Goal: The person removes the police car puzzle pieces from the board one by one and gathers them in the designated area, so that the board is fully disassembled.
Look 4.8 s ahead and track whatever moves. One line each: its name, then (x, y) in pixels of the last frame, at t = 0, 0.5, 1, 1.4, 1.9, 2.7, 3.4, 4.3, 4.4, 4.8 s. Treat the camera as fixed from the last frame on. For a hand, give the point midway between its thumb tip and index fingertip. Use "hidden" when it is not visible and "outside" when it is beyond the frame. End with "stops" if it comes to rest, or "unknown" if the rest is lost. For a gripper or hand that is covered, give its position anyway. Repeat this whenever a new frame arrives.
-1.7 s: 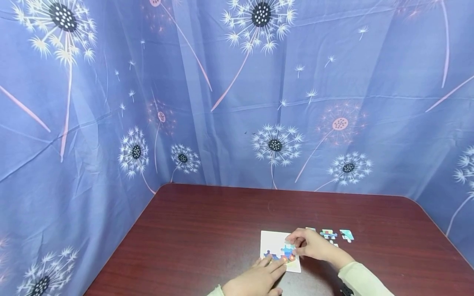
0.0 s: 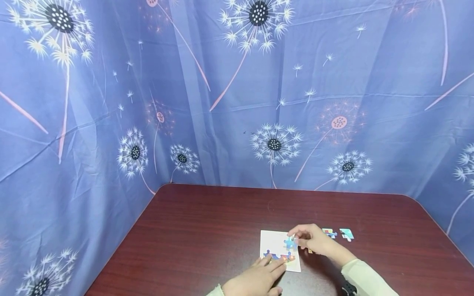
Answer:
light blue puzzle piece: (290, 243) (312, 238) (338, 240) (351, 246) (351, 249) stops
left hand: (287, 279) (287, 279) (288, 279) (288, 279) (287, 279) (288, 279) (291, 281) (298, 285) stops
right hand: (293, 239) (314, 232) (342, 234) (356, 242) (356, 245) (356, 245) (337, 237) (278, 246) (276, 248) (274, 252)

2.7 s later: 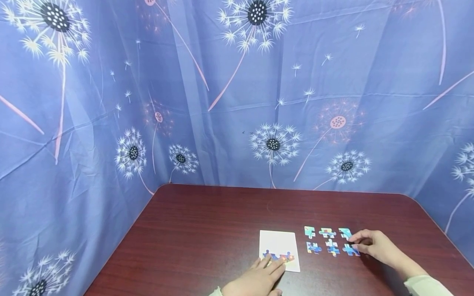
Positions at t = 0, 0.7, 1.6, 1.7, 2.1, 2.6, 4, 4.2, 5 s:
dark blue and yellow corner puzzle piece: (270, 256) (270, 256) (270, 256) (270, 256) (270, 257) (273, 253) (285, 237) (293, 238) (315, 258)
left hand: (287, 279) (291, 281) (297, 284) (297, 284) (296, 283) (297, 286) stops
right hand: (355, 245) (336, 237) (278, 246) (275, 248) (273, 252) (273, 252) (287, 231) (296, 231) (318, 251)

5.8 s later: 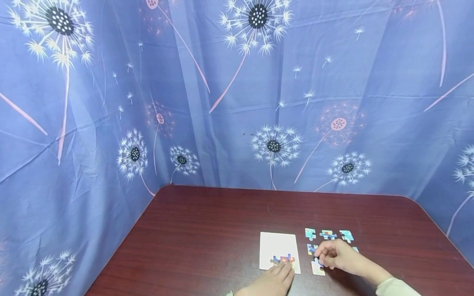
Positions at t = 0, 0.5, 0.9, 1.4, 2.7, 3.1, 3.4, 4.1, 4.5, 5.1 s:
blue, red and yellow edge puzzle piece: (278, 261) (278, 261) (278, 261) (278, 261) (279, 261) (279, 260) (279, 260) (285, 251) (299, 247) (320, 253)
left hand: (297, 288) (298, 287) (307, 289) stops
right hand: (322, 259) (317, 253) (299, 248) (284, 251) (278, 258) (279, 257) (279, 257) (287, 246) (300, 242) (323, 248)

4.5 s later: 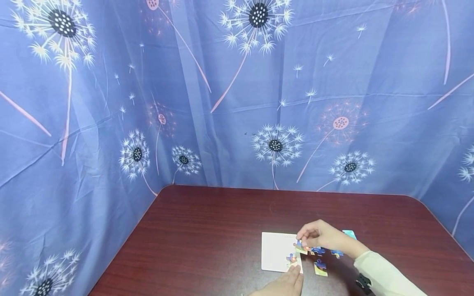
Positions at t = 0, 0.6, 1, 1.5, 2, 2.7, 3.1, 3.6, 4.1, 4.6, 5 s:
blue, red and yellow edge puzzle piece: (301, 247) (322, 253) (335, 262) (340, 269) stops
left hand: (308, 289) (308, 288) (308, 289) (307, 288) (308, 289) (306, 288) (288, 267) (273, 252) (271, 252) unknown
right hand: (303, 242) (326, 248) (337, 256) (342, 264) (341, 264) (331, 253) (317, 246) (301, 248) (293, 254) (294, 261) (295, 262)

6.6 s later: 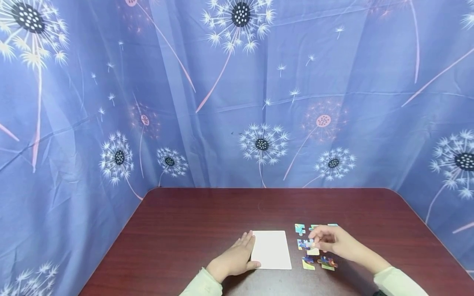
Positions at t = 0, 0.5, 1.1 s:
orange, blue and yellow corner puzzle piece: (313, 247) (340, 253) (349, 261)
right hand: (316, 242) (343, 247) (352, 256)

